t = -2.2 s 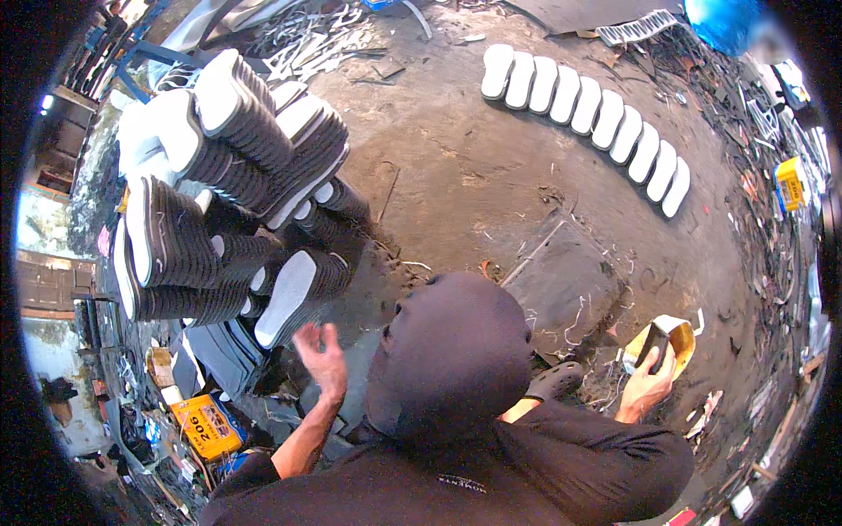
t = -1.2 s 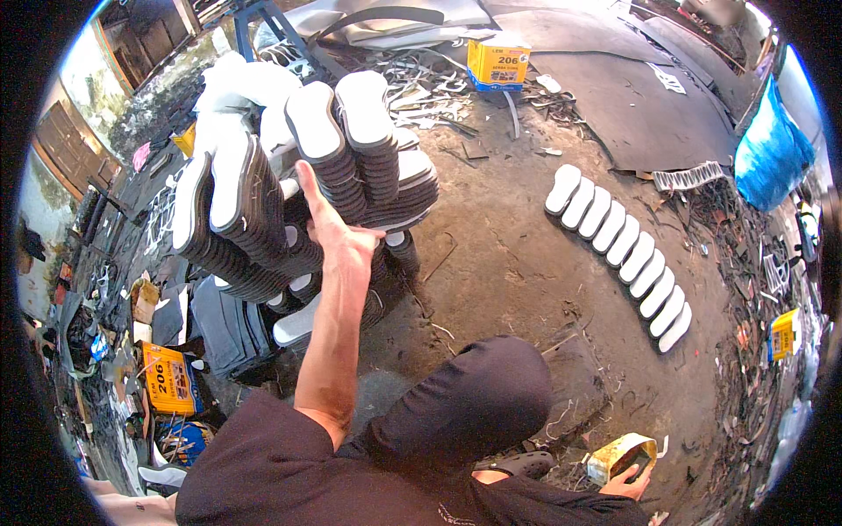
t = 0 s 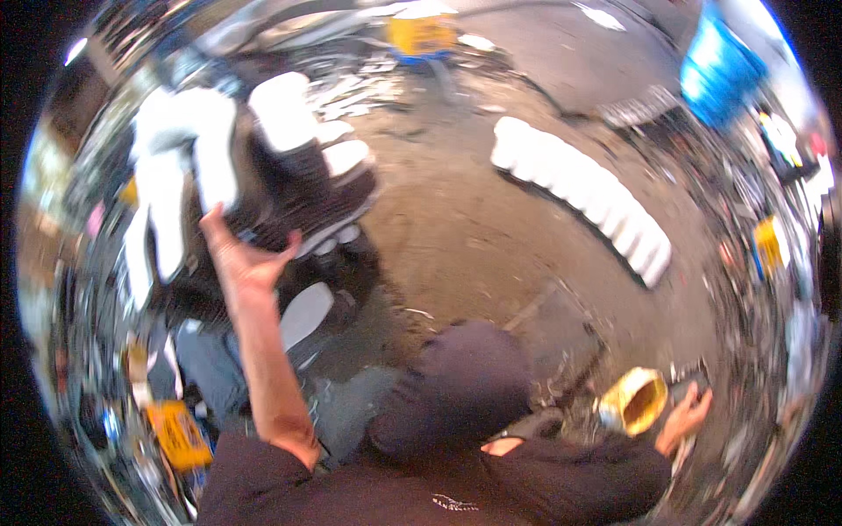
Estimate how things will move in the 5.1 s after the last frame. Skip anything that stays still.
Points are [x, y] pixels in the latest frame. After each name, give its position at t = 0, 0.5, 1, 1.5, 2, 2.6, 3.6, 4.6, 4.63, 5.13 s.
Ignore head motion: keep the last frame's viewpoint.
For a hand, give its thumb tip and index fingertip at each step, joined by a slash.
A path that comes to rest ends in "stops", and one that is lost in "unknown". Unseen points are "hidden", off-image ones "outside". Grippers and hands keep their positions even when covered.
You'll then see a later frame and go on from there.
dark flat glue scraper: [687, 385] [618, 433] [626, 416] hidden hidden hidden hidden hidden hidden hidden
stack of white and black shoe soles: [239, 164] [225, 190] [208, 192] [233, 193] [237, 190] [229, 124] [400, 144] hidden hidden hidden
white shoe sole with black edge: hidden hidden hidden hidden hidden hidden [434, 126] [469, 269] [470, 271] [461, 251]
white shoe sole with black edge: hidden hidden hidden hidden hidden hidden [397, 129] [453, 239] [457, 237] [448, 221]
left hand: [214, 203]/[234, 201] [213, 197]/[227, 197] [193, 207]/[219, 204] [205, 217]/[238, 208] [209, 215]/[243, 201] [184, 191]/[232, 153] [437, 145]/[389, 167] [433, 282]/[434, 273] [426, 282]/[428, 272] [417, 274]/[428, 253]
right hand: [692, 387]/[702, 385] [625, 434]/[622, 447] [668, 399]/[669, 404] [378, 257]/[371, 243] [256, 209]/[265, 192] [281, 157]/[291, 108] [437, 158]/[423, 147] [452, 293]/[456, 283] [447, 296]/[455, 288] [603, 313]/[607, 307]

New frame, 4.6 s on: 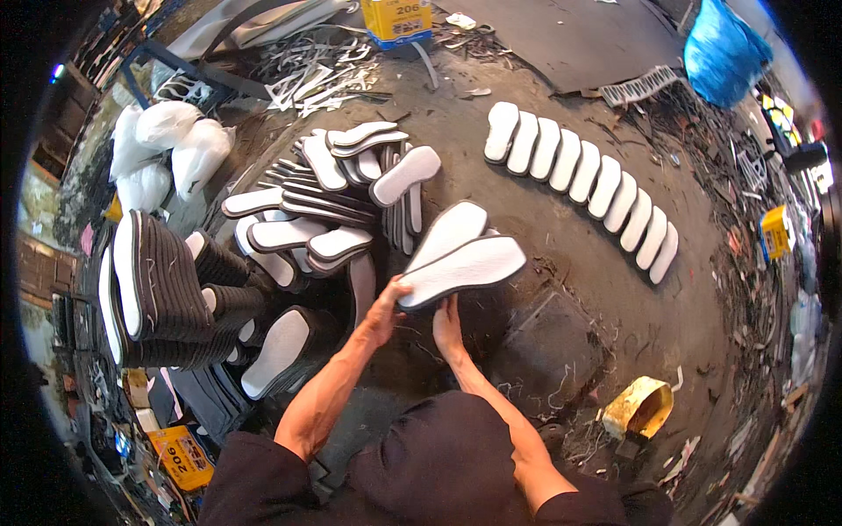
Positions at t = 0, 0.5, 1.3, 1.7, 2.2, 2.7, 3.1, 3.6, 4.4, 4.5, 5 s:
dark flat glue scraper: hidden hidden [630, 437] [651, 409] [648, 400] [622, 439] [572, 335] [552, 318] [553, 354] [553, 356] [512, 377]
white shoe sole with black edge: [463, 271] [462, 256] [529, 267] [555, 335] [506, 283] [557, 349] stops
white shoe sole with black edge: [449, 233] [434, 217] hidden hidden [515, 277] [494, 285] stops
left hand: [413, 286]/[417, 272] [403, 280]/[414, 256] [484, 304]/[479, 267] [509, 364]/[526, 326] [473, 317]/[480, 284] [506, 384]/[526, 353] [501, 395]/[526, 364] [498, 395]/[524, 365] [493, 394]/[522, 365] [497, 393]/[525, 364] [491, 386]/[508, 359]
right hand: [439, 297]/[448, 286] [609, 319]/[613, 311] [634, 443]/[631, 442] [656, 411]/[665, 408] [650, 403]/[659, 397] [631, 437]/[630, 434] [578, 343]/[589, 336] [569, 326]/[559, 314] [558, 370]/[561, 352] [563, 368]/[566, 349] [533, 392]/[530, 375]

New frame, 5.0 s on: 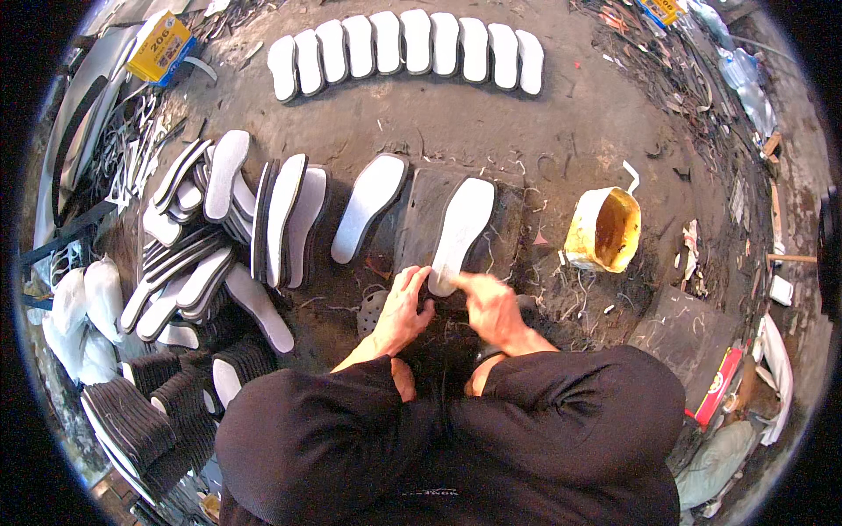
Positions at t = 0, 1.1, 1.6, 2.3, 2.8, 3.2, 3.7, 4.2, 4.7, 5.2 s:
dark flat glue scraper: [450, 280] [570, 226] [632, 273] [643, 239] [487, 225] [461, 214] [516, 185] [505, 180] [456, 251] [632, 236]
white shoe sole with black edge: [462, 233] [469, 226] [540, 115] [531, 111] stops
white shoe sole with black edge: [368, 206] [368, 206] [368, 206] [364, 200] [467, 239] [462, 247] [480, 230] stops
left hand: [434, 302]/[430, 266] [454, 290]/[434, 239] [531, 174]/[506, 123] [358, 248]/[334, 215] [458, 306]/[454, 259] [450, 308]/[449, 262] [459, 296]/[456, 251] [453, 299]/[445, 257] [425, 288]/[425, 253] [469, 289]/[450, 231]
right hand: [476, 285]/[460, 270] [577, 232]/[582, 212] [631, 283]/[634, 263] [649, 241]/[646, 236] [494, 220]/[503, 209] [484, 202]/[465, 192] [520, 201]/[513, 187] [502, 191]/[497, 181] [467, 261]/[454, 244] [622, 247]/[626, 231]

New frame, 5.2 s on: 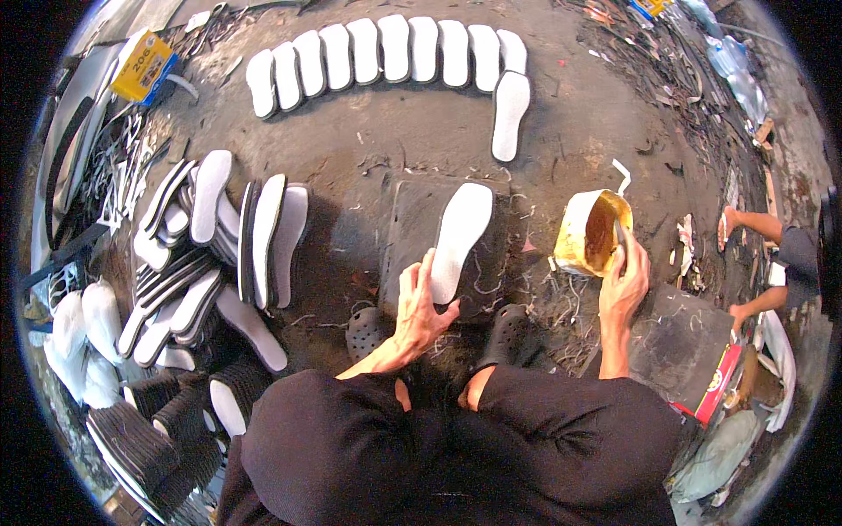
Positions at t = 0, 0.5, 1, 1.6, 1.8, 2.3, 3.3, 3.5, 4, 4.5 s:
dark flat glue scraper: [620, 239] [614, 261] [629, 238] [476, 198] [477, 221] [477, 218] [415, 251] [470, 190] [527, 243] [603, 277]
white shoe sole with black edge: [459, 238] [480, 112] stops
white shoe sole with black edge: [267, 238] [267, 238] [264, 229] [437, 245] [442, 250] [443, 251] [444, 243] [450, 246] [451, 244] [442, 98]
left hand: [455, 302]/[431, 245] [474, 163]/[439, 119] [270, 270]/[248, 256] [444, 291]/[431, 253] [438, 314]/[429, 268] [435, 321]/[427, 269] [430, 313]/[417, 271] [435, 312]/[424, 270] [436, 306]/[418, 262] [452, 157]/[418, 118]
right hand: [610, 251]/[614, 234] [619, 264]/[627, 251] [637, 235]/[635, 231] [489, 203]/[494, 201] [473, 219]/[480, 207] [488, 238]/[472, 222] [428, 239]/[416, 233] [475, 204]/[459, 193] [526, 250]/[527, 237] [606, 282]/[611, 265]

